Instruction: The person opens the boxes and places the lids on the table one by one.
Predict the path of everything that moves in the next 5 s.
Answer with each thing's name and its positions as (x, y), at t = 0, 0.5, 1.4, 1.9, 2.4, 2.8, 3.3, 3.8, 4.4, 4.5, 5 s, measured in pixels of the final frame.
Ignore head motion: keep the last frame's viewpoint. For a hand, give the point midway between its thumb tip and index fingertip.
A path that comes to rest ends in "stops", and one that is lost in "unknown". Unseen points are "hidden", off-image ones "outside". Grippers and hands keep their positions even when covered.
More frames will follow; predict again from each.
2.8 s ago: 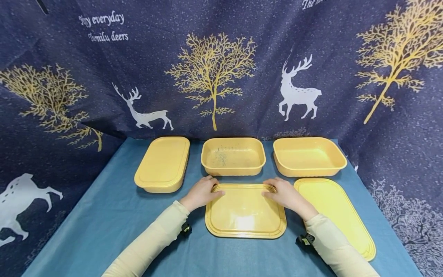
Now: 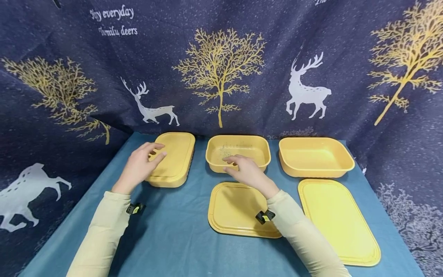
left hand: (163, 150) (147, 152) (142, 162) (144, 165) (144, 166) (145, 170) (145, 162) (145, 165) (142, 166) stops
right hand: (222, 165) (211, 166) (192, 168) (182, 173) (182, 172) (185, 170) (185, 172) (186, 169) (186, 168) (186, 170) (188, 166)

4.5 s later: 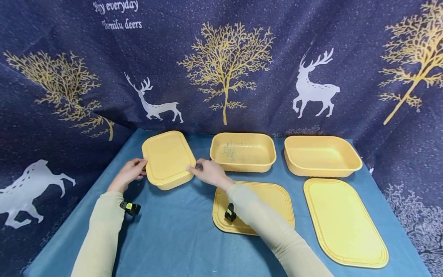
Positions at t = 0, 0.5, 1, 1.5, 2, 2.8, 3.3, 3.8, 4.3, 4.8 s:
yellow plastic lid: (169, 156) (168, 156) (167, 157) (166, 157) (167, 157) (167, 153) (167, 153) (167, 151) (168, 148) (170, 145)
yellow plastic box: (171, 172) (171, 171) (169, 171) (169, 171) (168, 170) (167, 166) (167, 166) (167, 162) (169, 160) (170, 157)
left hand: (145, 161) (145, 163) (143, 165) (138, 160) (136, 160) (137, 158) (137, 156) (138, 161) (140, 158) (143, 155)
right hand: (190, 168) (192, 164) (195, 159) (192, 164) (194, 167) (193, 165) (192, 172) (194, 162) (194, 155) (195, 151)

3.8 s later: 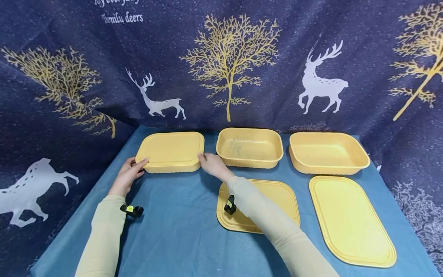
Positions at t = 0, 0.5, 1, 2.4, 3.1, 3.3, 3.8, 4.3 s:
yellow plastic lid: (170, 148) (171, 146) (173, 143) (173, 143) (173, 142) stops
left hand: (140, 158) (143, 156) (145, 153) (151, 158) stops
right hand: (198, 160) (198, 152) (199, 149) (191, 150) (191, 152) (190, 151) (189, 143) (190, 147)

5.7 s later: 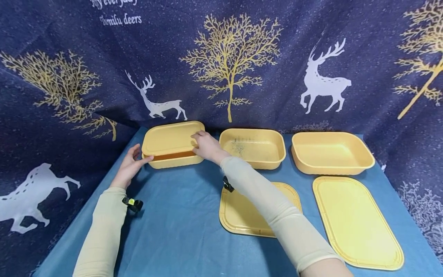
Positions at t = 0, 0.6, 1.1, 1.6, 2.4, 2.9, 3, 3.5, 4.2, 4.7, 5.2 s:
yellow plastic lid: (173, 138) (174, 138) (173, 137) (172, 136) (167, 127) (161, 124) (159, 123) (153, 121) (151, 131) (160, 149) (166, 169)
left hand: (143, 150) (147, 148) (146, 146) (142, 144) (135, 136) (126, 130) (124, 128) (114, 121) (113, 124) (119, 137) (128, 153)
right hand: (191, 143) (192, 144) (192, 143) (191, 140) (188, 131) (186, 125) (185, 123) (185, 118) (185, 127) (187, 139) (188, 154)

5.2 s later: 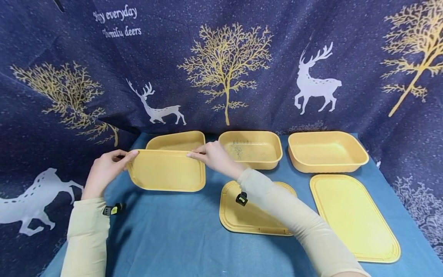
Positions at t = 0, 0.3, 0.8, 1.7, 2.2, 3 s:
yellow plastic lid: (166, 170) (166, 180) (166, 186) (165, 194) (165, 197) (165, 198)
left hand: (130, 156) (131, 162) (133, 167) (139, 177) (140, 180) (141, 181)
right hand: (187, 155) (186, 161) (186, 166) (189, 172) (190, 176) (191, 178)

